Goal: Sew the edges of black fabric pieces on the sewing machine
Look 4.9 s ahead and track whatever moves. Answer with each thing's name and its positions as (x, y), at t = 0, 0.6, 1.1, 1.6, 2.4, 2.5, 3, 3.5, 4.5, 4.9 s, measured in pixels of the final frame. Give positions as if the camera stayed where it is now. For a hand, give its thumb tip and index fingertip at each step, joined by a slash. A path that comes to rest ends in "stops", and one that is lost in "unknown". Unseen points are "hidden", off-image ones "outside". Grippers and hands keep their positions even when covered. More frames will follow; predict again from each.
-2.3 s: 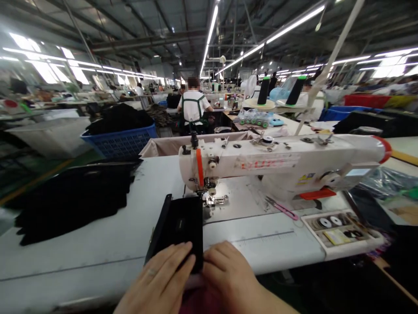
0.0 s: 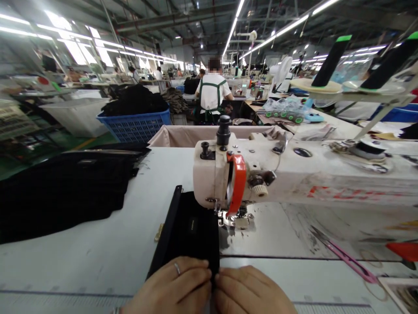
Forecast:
black fabric panel with zipper: (191, 231) (191, 210) (188, 189) (184, 186) (174, 249) (175, 250) (173, 252) (174, 232) (174, 207) (174, 209)
left hand: (205, 291)/(214, 291) (206, 245)/(217, 244) (209, 223)/(216, 222) unknown

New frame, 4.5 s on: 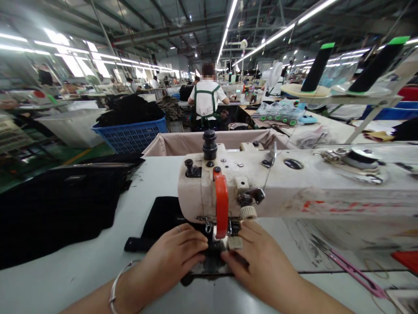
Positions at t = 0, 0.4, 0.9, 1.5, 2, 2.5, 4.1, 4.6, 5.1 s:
black fabric panel with zipper: (167, 222) (167, 225) (165, 227) (168, 225) (170, 214) (170, 213) hidden hidden hidden
black fabric panel with zipper: (65, 197) (65, 197) (65, 197) (65, 197) (65, 197) (65, 197) (65, 197) (80, 197) (124, 280)
left hand: (206, 252)/(210, 247) (211, 252)/(210, 252) (212, 253)/(219, 253) (213, 249)/(215, 257) (209, 236)/(215, 245) (208, 233)/(214, 235) outside (86, 192)/(86, 186) outside/(130, 265)
right hand: (229, 250)/(229, 254) (230, 257)/(220, 247) (229, 250)/(224, 257) (223, 252)/(213, 251) (226, 242)/(215, 239) (224, 239)/(216, 238) unknown

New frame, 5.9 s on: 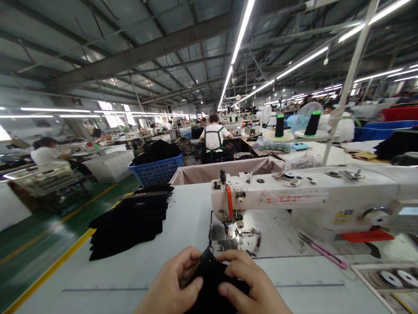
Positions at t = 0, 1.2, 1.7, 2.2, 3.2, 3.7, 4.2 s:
black fabric panel with zipper: (210, 288) outside (187, 297) (203, 247) (204, 248) (202, 247) (202, 243)
left hand: (206, 283)/(207, 272) (203, 296)/(200, 287) (209, 261)/(210, 263) (229, 218)/(227, 215) (217, 237)/(230, 239) (217, 238)/(230, 240) (224, 270)/(230, 249)
right hand: (225, 289)/(225, 289) (228, 311)/(221, 313) (213, 290)/(215, 292) (230, 250)/(227, 251) (230, 258)/(227, 256) (231, 257)/(225, 252) (257, 241)/(249, 242)

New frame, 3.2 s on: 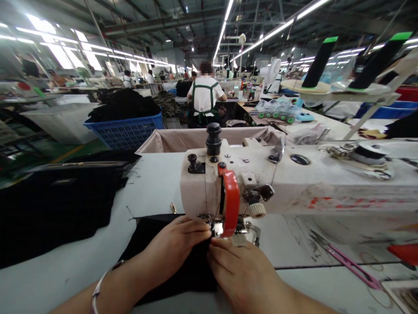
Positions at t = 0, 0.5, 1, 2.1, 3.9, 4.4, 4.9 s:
left hand: (194, 235)/(214, 236) (195, 235)/(213, 237) (200, 289)/(212, 256) unknown
right hand: (212, 269)/(207, 262) (213, 268)/(204, 258) (252, 241)/(241, 243) unknown

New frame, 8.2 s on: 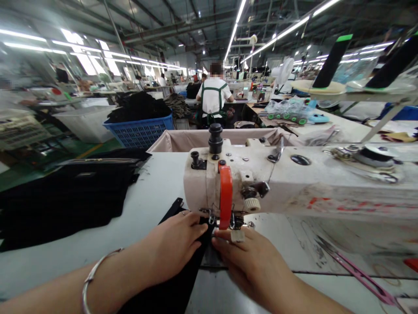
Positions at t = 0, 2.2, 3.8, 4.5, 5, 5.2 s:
black fabric panel with zipper: (170, 270) (186, 284) (192, 224) (187, 199) (185, 192) (183, 192)
left hand: (201, 237)/(212, 232) outside (201, 286)/(217, 282) (206, 234)/(212, 232) (208, 221)/(214, 224) (207, 222)/(213, 225)
right hand: (229, 255)/(213, 246) outside (223, 284)/(213, 285) (222, 258)/(211, 249) stops

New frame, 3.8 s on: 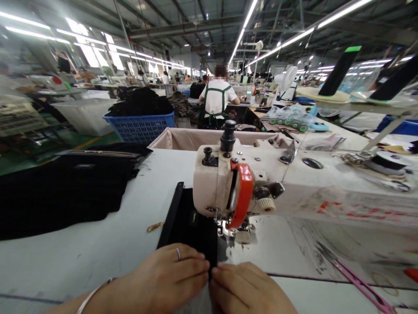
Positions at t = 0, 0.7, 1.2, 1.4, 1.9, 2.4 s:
black fabric panel with zipper: (192, 223) (188, 198) (187, 190) (184, 190) (162, 239) (170, 256)
left hand: (201, 288)/(217, 284) (206, 234)/(212, 233) (208, 221)/(213, 224) (207, 222)/(213, 226) (203, 237)/(217, 238) (197, 281)/(215, 253)
right hand: (222, 286)/(212, 287) (221, 259)/(210, 250) (219, 258)/(208, 251) (219, 258)/(208, 252) (220, 261)/(209, 257) (222, 273)/(216, 272)

